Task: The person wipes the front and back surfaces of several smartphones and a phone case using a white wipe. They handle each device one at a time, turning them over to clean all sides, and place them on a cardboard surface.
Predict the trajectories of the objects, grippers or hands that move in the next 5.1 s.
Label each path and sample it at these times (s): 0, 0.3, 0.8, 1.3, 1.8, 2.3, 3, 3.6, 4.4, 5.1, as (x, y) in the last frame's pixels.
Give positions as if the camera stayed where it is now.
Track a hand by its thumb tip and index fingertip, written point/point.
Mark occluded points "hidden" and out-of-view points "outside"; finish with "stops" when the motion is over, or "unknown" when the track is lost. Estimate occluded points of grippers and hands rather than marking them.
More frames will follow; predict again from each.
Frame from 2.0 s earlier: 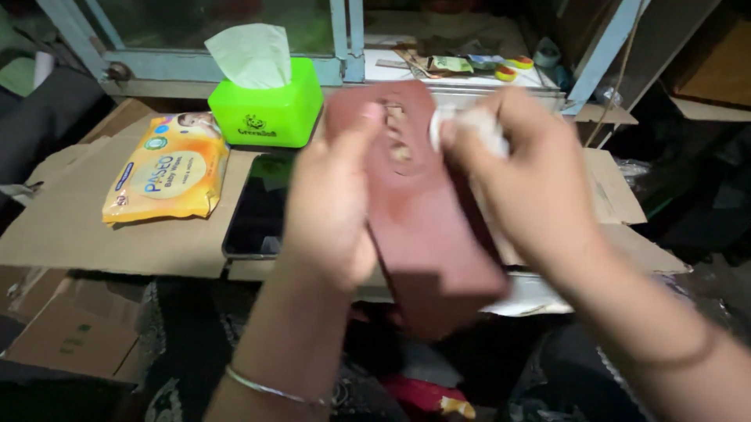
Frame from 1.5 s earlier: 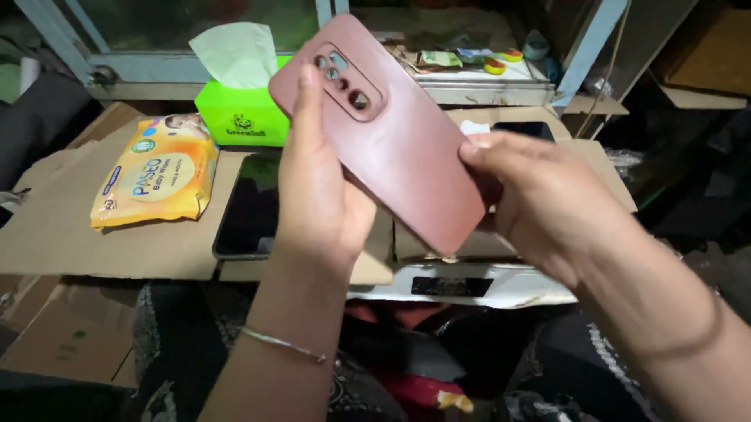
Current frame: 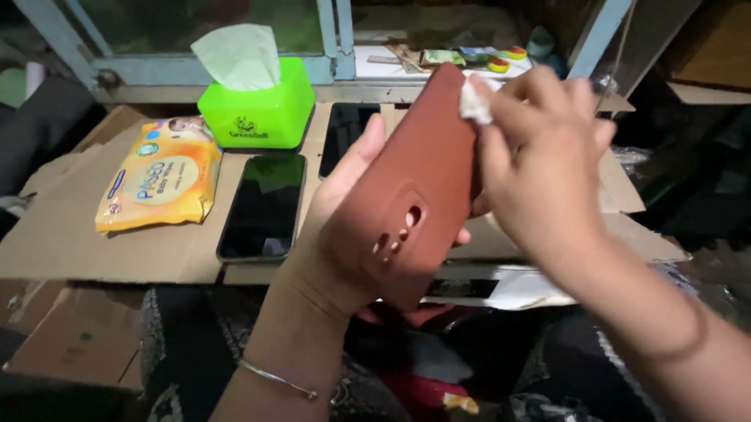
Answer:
reddish-brown phone case: (411, 188) (420, 171) (421, 217) (449, 152) (462, 165) (458, 169) (464, 168) (453, 172) (388, 135) (387, 132)
white wet wipe: (474, 102) (478, 104) (443, 147) (476, 128) (469, 99) (454, 94) (501, 93) (474, 148) (377, 214) (359, 237)
left hand: (369, 119)/(458, 131) (411, 156)/(458, 145) (441, 183)/(455, 184) (468, 164)/(490, 151) (478, 207)/(477, 147) (486, 197)/(484, 142) (467, 230)/(487, 134) (460, 184)/(467, 112) (296, 93)/(430, 95) (301, 102)/(414, 95)
right hand: (483, 134)/(460, 97) (462, 98)/(448, 76) (452, 154)/(441, 151) (475, 135)/(472, 116) (470, 82)/(442, 72) (442, 52)/(416, 37) (511, 69)/(481, 87) (481, 158)/(459, 151) (398, 249)/(367, 189) (361, 290)/(346, 186)

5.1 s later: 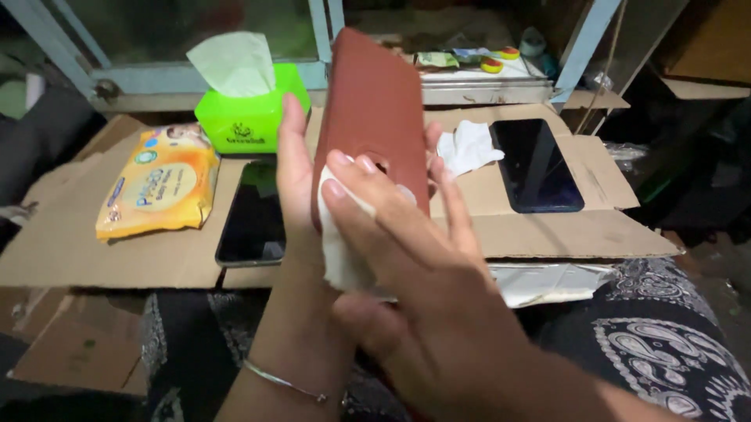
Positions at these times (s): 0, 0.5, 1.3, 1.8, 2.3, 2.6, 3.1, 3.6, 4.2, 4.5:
reddish-brown phone case: (373, 129) (325, 133) (340, 112) (375, 110) (406, 111) (374, 118) (411, 116) (366, 124) (351, 162) (380, 161)
white wet wipe: (344, 234) (352, 189) (387, 229) (404, 174) (381, 156) (422, 191) (389, 140) (324, 220) (407, 185) (400, 182)
left hand: (286, 101)/(400, 91) (276, 113)/(345, 91) (270, 95)/(338, 55) (307, 86)/(381, 56) (342, 104)/(397, 96) (316, 94)/(392, 79) (368, 92)/(423, 101) (346, 134)/(366, 107) (329, 150)/(368, 137) (336, 148)/(373, 129)
right hand: (346, 288)/(331, 183) (353, 255)/(358, 165) (383, 318)/(396, 196) (398, 169)/(363, 113) (427, 178)/(409, 145) (438, 179)/(422, 164) (382, 110)/(381, 90) (330, 233)/(328, 213) (402, 191)/(415, 181) (413, 177)/(421, 169)

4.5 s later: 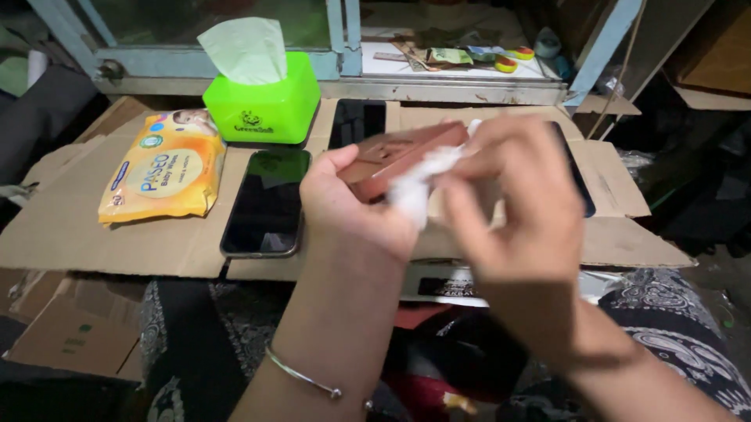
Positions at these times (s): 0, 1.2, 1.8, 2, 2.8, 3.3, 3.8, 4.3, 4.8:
reddish-brown phone case: (399, 158) (387, 188) (421, 189) (390, 190) (434, 172) (441, 224) (441, 193) (430, 189) (428, 175)
white wet wipe: (425, 182) (440, 182) (503, 152) (442, 191) (492, 138) (465, 169) (438, 149) (424, 142) (423, 129)
left hand: (355, 143)/(393, 126) (383, 149)/(413, 138) (383, 173)/(402, 158) (377, 165)/(402, 151) (413, 147)/(438, 144) (440, 167)/(455, 200) (419, 160)/(442, 196) (430, 176)/(444, 199) (412, 130)/(442, 173)
right hand: (438, 176)/(447, 169) (423, 186)/(427, 167) (483, 150)/(483, 138) (435, 222)/(430, 199) (516, 147)/(504, 122) (478, 173)/(474, 155) (448, 147)/(443, 147) (438, 142)/(426, 139) (441, 131)/(439, 136)

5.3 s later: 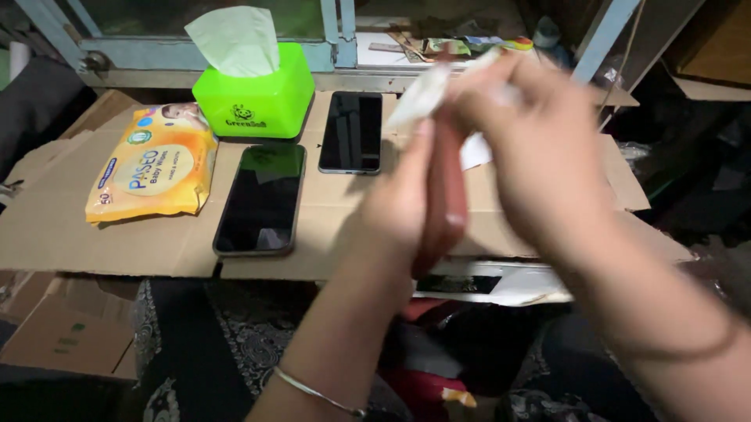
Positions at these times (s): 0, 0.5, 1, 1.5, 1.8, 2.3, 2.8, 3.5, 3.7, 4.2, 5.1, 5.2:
reddish-brown phone case: (444, 170) (476, 183) (434, 167) (434, 146) (438, 145) (411, 130) stops
white wet wipe: (434, 91) (480, 55) (451, 139) (557, 161) (533, 157) (568, 135) (507, 116) (422, 205) (506, 74) (431, 184) (457, 90) (478, 50)
dark blue smartphone: (551, 166) (551, 166) (551, 166) (551, 166) (542, 141) (522, 138) (472, 164) (439, 135) (488, 174) (450, 134) (470, 184) (493, 190)
left hand: (417, 142)/(441, 194) (463, 154)/(448, 143) (436, 123)/(478, 161) (419, 126)/(427, 137) (445, 121)/(406, 101) (465, 75)/(490, 102) (391, 94)/(490, 101) (381, 83)/(469, 97) (425, 104)/(506, 126) (365, 65)/(480, 81) (427, 91)/(509, 109) (446, 97)/(532, 117)
right hand: (466, 102)/(457, 98) (510, 46)/(500, 52) (452, 168)/(439, 166) (555, 145)/(578, 159) (503, 194)/(571, 149) (531, 159)/(525, 165) (523, 147)/(538, 127) (437, 198)/(434, 184) (496, 75)/(494, 53) (468, 213)/(461, 189) (473, 133)/(464, 110) (481, 74)/(469, 55)

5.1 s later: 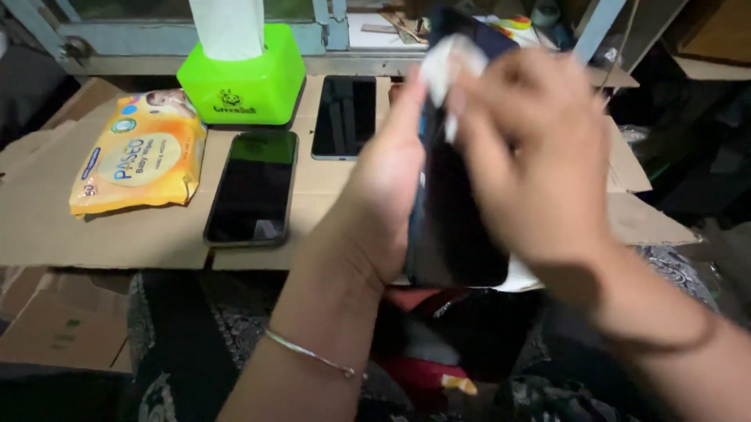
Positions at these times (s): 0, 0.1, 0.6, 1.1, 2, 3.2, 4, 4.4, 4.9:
white wet wipe: (448, 68) (470, 23) (423, 50) (435, 58) (510, 32) (430, 69) (524, 17) (479, 230) (518, 238)
dark blue smartphone: (458, 158) (483, 162) (456, 164) (442, 155) (468, 127) (435, 139) (476, 131) (411, 88) (462, 88)
left hand: (417, 70)/(503, 88) (438, 76)/(527, 96) (408, 84)/(493, 99) (358, 45)/(492, 71) (371, 49)/(504, 53) (335, 41)/(475, 58) (404, 30)/(441, 35) outside/(405, 19) outside/(459, 27)
right hand: (466, 113)/(456, 89) (474, 50)/(460, 30) (447, 99)/(429, 55) (467, 124)/(455, 78) (518, 40)/outside (460, 121)/(440, 78) (524, 22)/outside (477, 183)/(471, 201) (477, 190)/(503, 167)

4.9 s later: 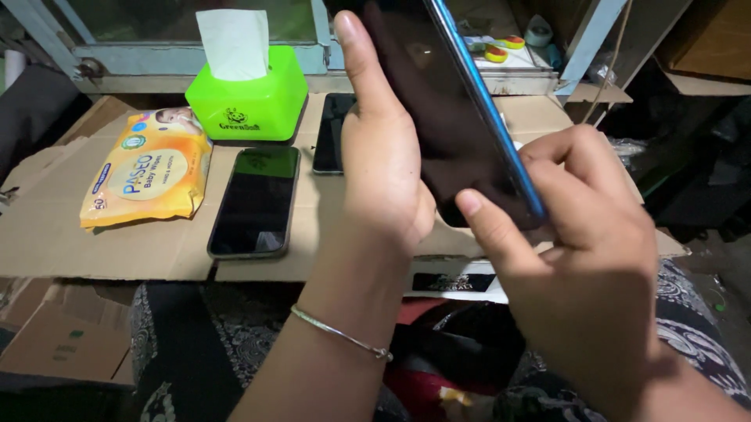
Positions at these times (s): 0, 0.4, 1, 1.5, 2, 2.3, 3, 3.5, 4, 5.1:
white wet wipe: (508, 249) (544, 257) (541, 245) (535, 222) (582, 145) (521, 239) hidden hidden hidden (511, 165)
dark blue smartphone: (452, 105) (459, 113) (462, 116) (457, 122) (453, 113) (442, 121) (453, 118) (479, 144) (484, 155) (438, 115)
left hand: (339, 19)/(450, 47) (353, 24)/(456, 73) (356, 38)/(470, 79) (429, 22)/(444, 47) (378, 51)/(431, 73) (380, 91)/(439, 121) (382, 68)/(452, 97) (398, 79)/(448, 99) (404, 91)/(460, 118) (377, 76)/(449, 99)
right hand: (467, 203)/(492, 181) (463, 206)/(495, 189) (470, 207)/(513, 190) (465, 207)/(508, 180) (546, 154)/(540, 148) (467, 225)/(459, 232) (464, 175)/(459, 223) (483, 133)/(478, 199) (472, 103)/(497, 187) (425, 140)/(433, 191)

